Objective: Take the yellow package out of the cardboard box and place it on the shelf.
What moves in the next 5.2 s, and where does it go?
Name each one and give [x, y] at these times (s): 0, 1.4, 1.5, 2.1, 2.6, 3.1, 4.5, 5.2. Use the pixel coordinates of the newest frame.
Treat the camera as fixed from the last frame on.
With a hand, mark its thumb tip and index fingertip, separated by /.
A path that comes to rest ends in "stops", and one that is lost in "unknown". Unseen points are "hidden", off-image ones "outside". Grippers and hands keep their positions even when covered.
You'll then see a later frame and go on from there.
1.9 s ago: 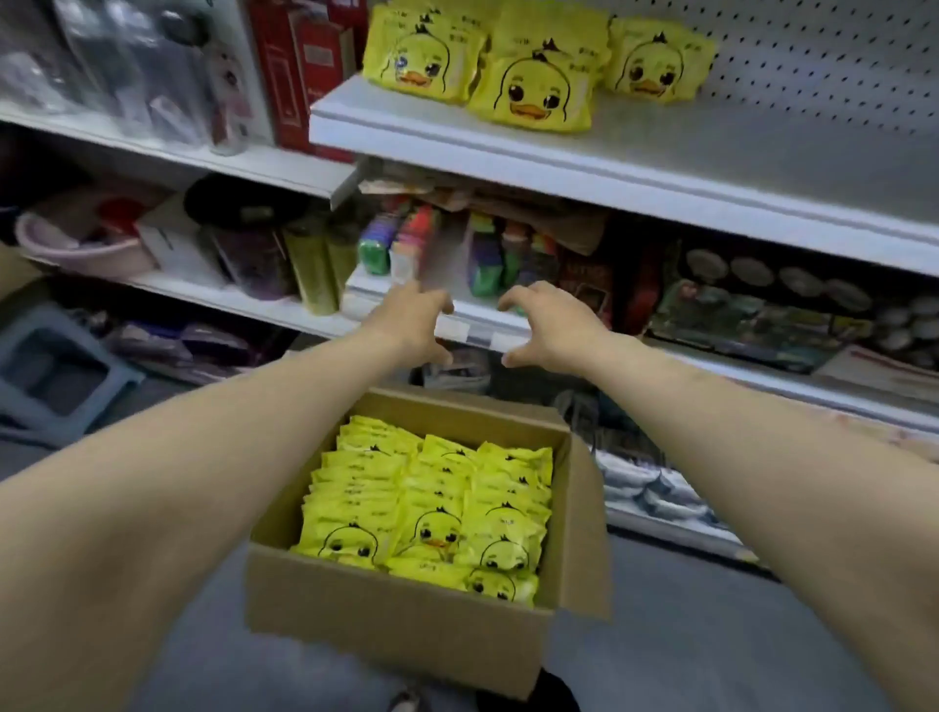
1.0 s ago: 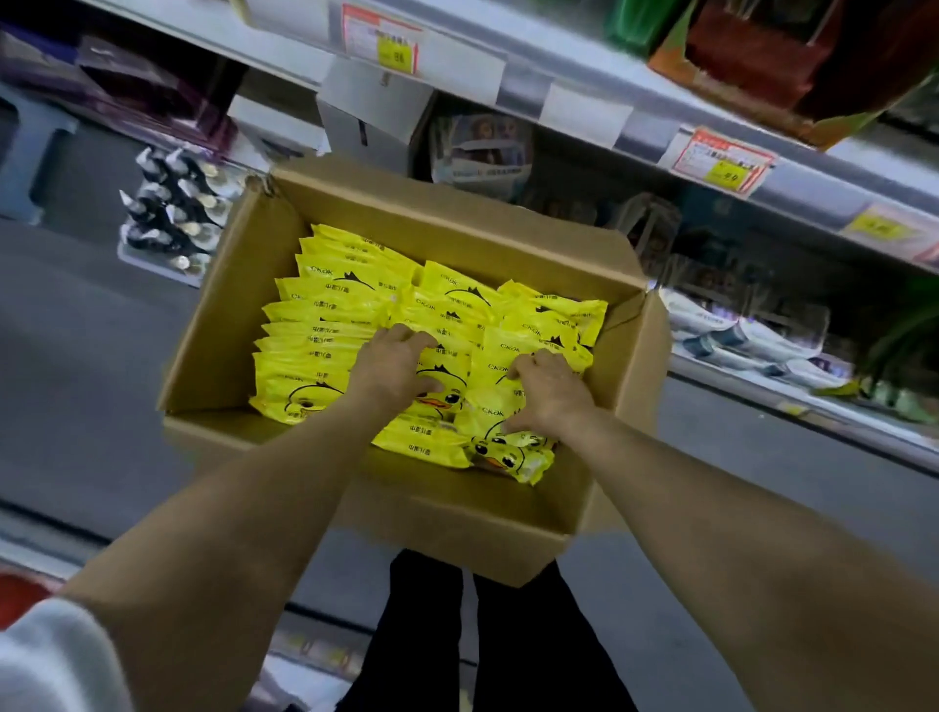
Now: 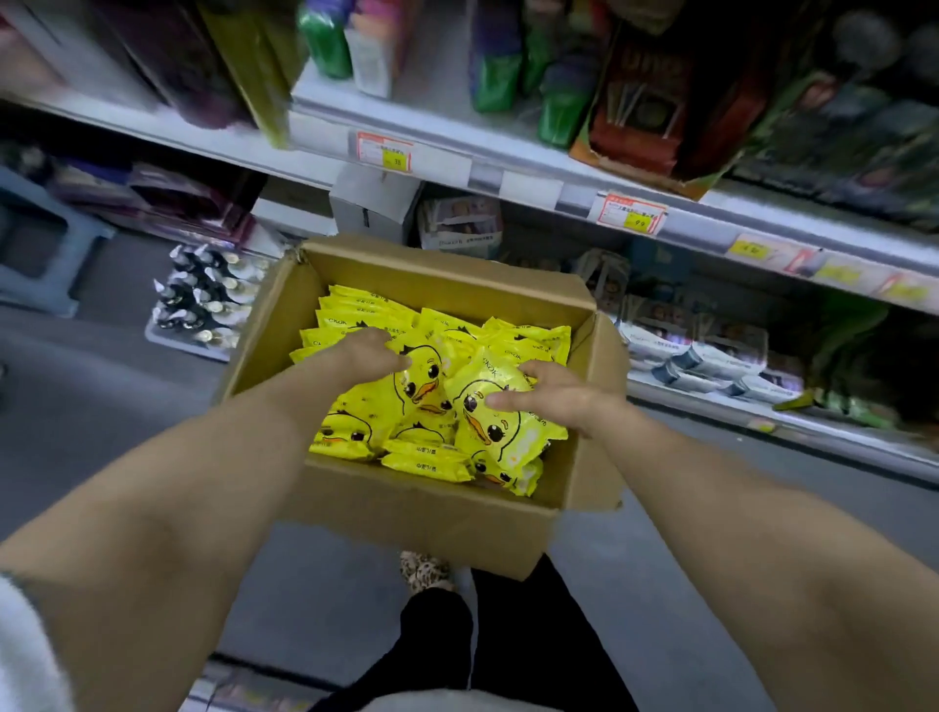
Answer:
yellow duck wipes pack: [415, 374] outside outside outside outside hidden hidden hidden
yellow duck wipes pack: [496, 411] outside outside outside outside outside stops
left hand: [412, 358]/[385, 332] outside outside outside outside outside [436, 388]/[426, 345] [442, 402]/[433, 361]
right hand: [484, 394]/[513, 363] outside outside outside outside outside [508, 398]/[514, 366] [519, 415]/[512, 375]

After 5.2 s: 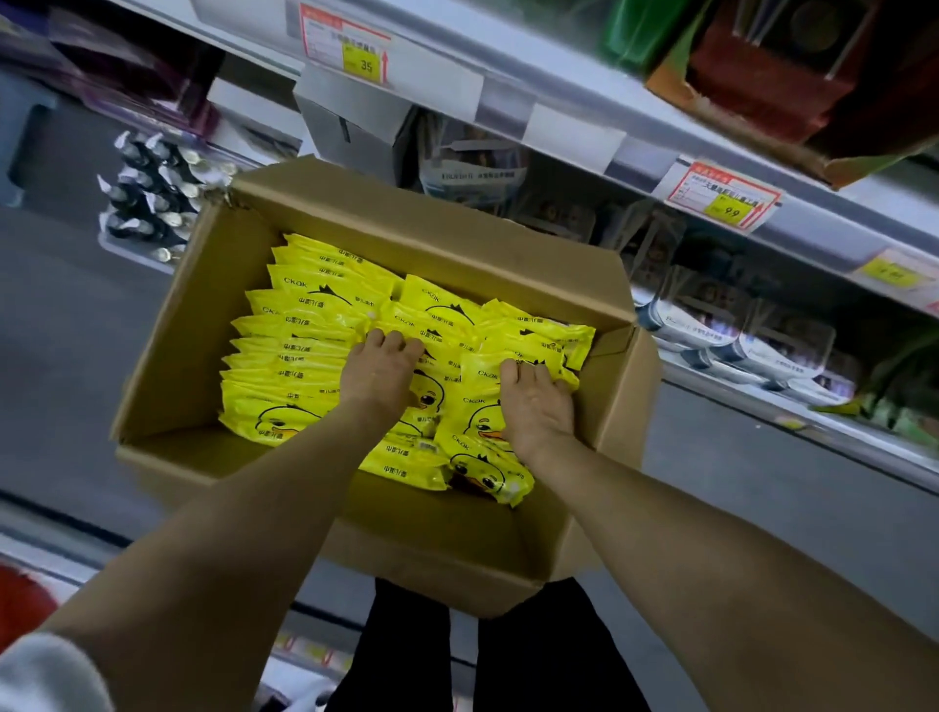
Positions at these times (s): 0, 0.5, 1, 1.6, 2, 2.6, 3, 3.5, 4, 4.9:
yellow duck wipes pack: [424, 386] [407, 387] [431, 317] hidden hidden hidden hidden hidden hidden hidden
yellow duck wipes pack: [487, 411] [497, 412] [652, 384] hidden hidden hidden hidden hidden hidden hidden
left hand: [420, 401]/[416, 346] [399, 386]/[383, 361] [427, 362]/[406, 268] unknown
right hand: [513, 427]/[511, 376] [488, 424]/[531, 370] [623, 431]/[684, 369] unknown

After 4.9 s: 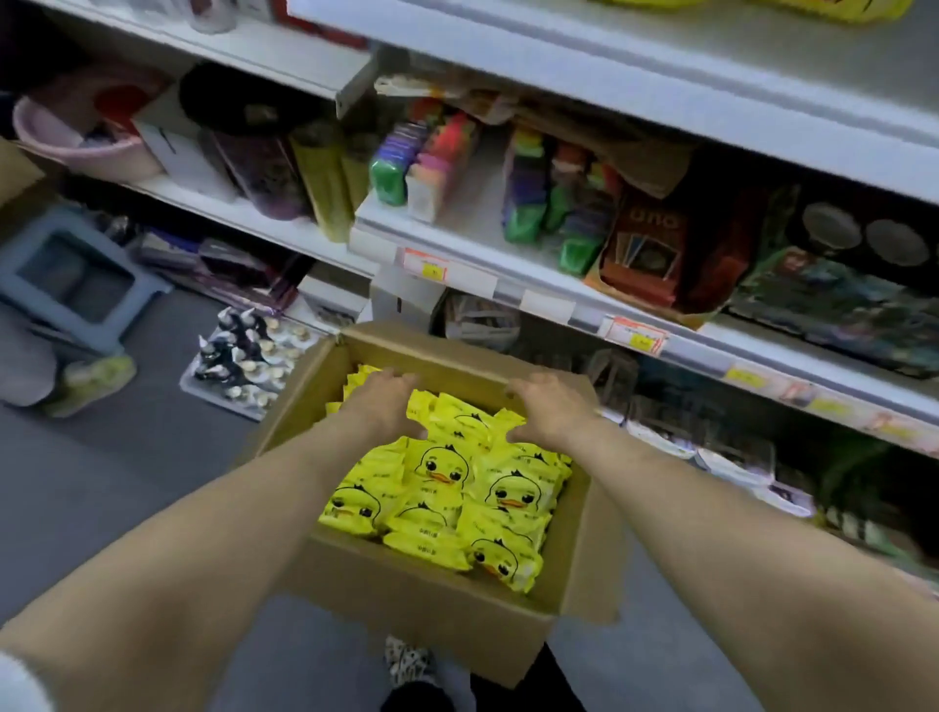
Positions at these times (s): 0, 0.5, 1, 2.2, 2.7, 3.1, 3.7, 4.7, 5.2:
yellow duck wipes pack: [355, 504] [355, 504] [356, 506] [561, 318] [784, 54] [817, 3] outside outside outside
yellow duck wipes pack: [514, 492] [514, 492] [501, 489] [708, 398] outside outside outside outside outside
left hand: [428, 435]/[418, 382] [393, 491]/[379, 458] [372, 504]/[375, 466] [588, 343]/[561, 315] [822, 63]/[787, 18] outside outside outside outside
right hand: [502, 437]/[509, 390] [507, 493]/[511, 451] [511, 504]/[513, 456] [690, 425]/[713, 404] outside outside outside outside outside

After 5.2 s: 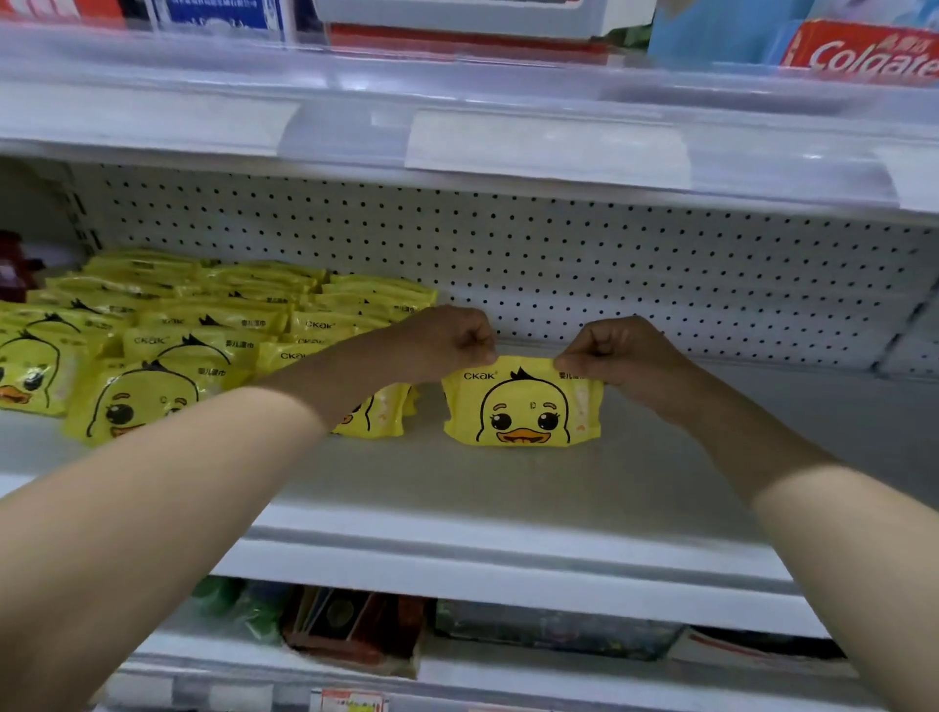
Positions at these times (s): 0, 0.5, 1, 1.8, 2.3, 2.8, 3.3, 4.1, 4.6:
yellow duck wipes pack: [522, 401] [524, 381] [493, 335] [509, 315] stops
left hand: [497, 360]/[489, 355] [508, 339]/[505, 333] [454, 278]/[443, 262] [229, 384]/[222, 323] outside outside outside outside outside
right hand: [559, 367]/[564, 369] [535, 382]/[534, 336] [496, 339]/[503, 305] [368, 367]/[377, 294] outside/[38, 580] outside outside outside outside

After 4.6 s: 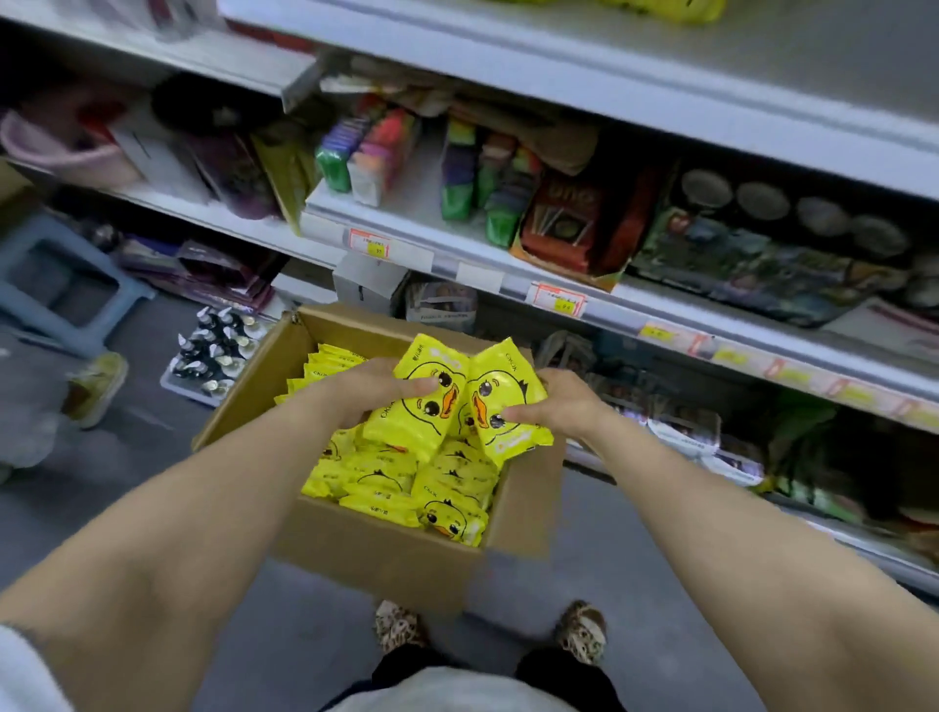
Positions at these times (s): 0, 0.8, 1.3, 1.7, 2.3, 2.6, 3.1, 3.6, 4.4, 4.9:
yellow duck wipes pack: [421, 396] outside outside outside outside outside hidden hidden hidden hidden
yellow duck wipes pack: [503, 401] outside outside outside [910, 9] [886, 3] outside outside outside outside
left hand: [438, 382]/[429, 378] [922, 111]/[909, 67] outside outside outside outside outside outside [842, 13]/outside [660, 194]/[633, 89]
right hand: [500, 418]/[513, 395] outside outside outside outside outside outside outside outside [743, 183]/[745, 82]

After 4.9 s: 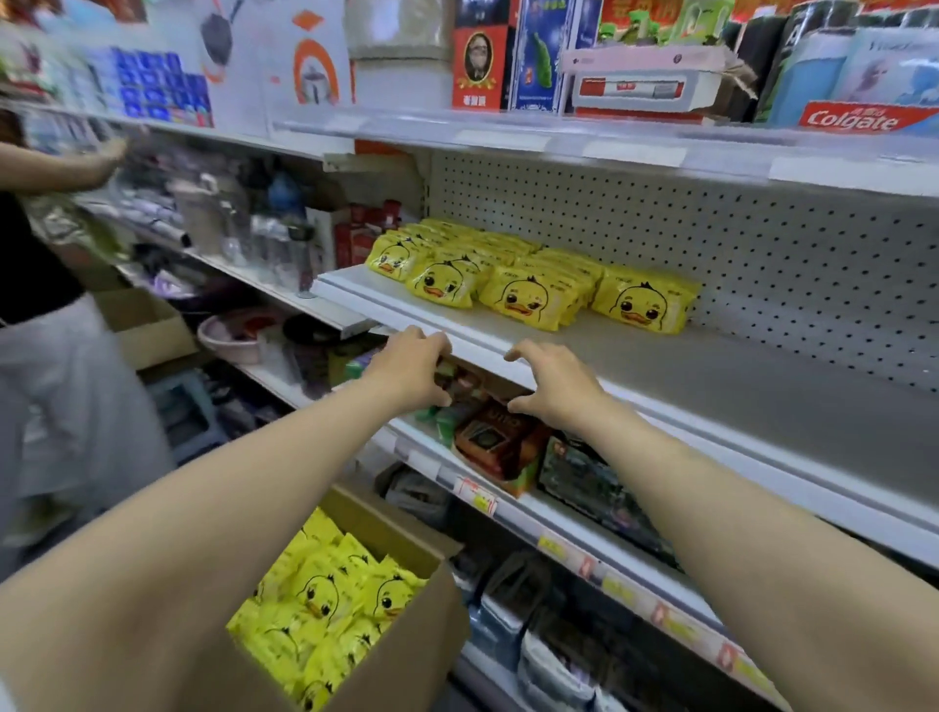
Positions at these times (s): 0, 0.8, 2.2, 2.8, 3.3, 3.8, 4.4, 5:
yellow duck wipes pack: hidden [222, 546] [259, 579] [405, 509] [577, 374] [649, 310] [634, 298] hidden
yellow duck wipes pack: [321, 593] [321, 593] [332, 593] [464, 561] [646, 457] [728, 377] [672, 333] [625, 313]
left hand: [451, 401]/[446, 349] [255, 516]/[257, 489] [267, 568]/[253, 565] [403, 525]/[406, 508] [562, 392]/[576, 368] [641, 322]/[647, 303] [625, 311]/[640, 285] [613, 279]/[621, 249]
right hand: [504, 405]/[507, 355] [319, 524]/[335, 497] [342, 577]/[364, 575] [465, 568]/[482, 571] [650, 481]/[664, 465] [739, 381]/[743, 368] [683, 335]/[680, 321] [634, 313]/[641, 284]

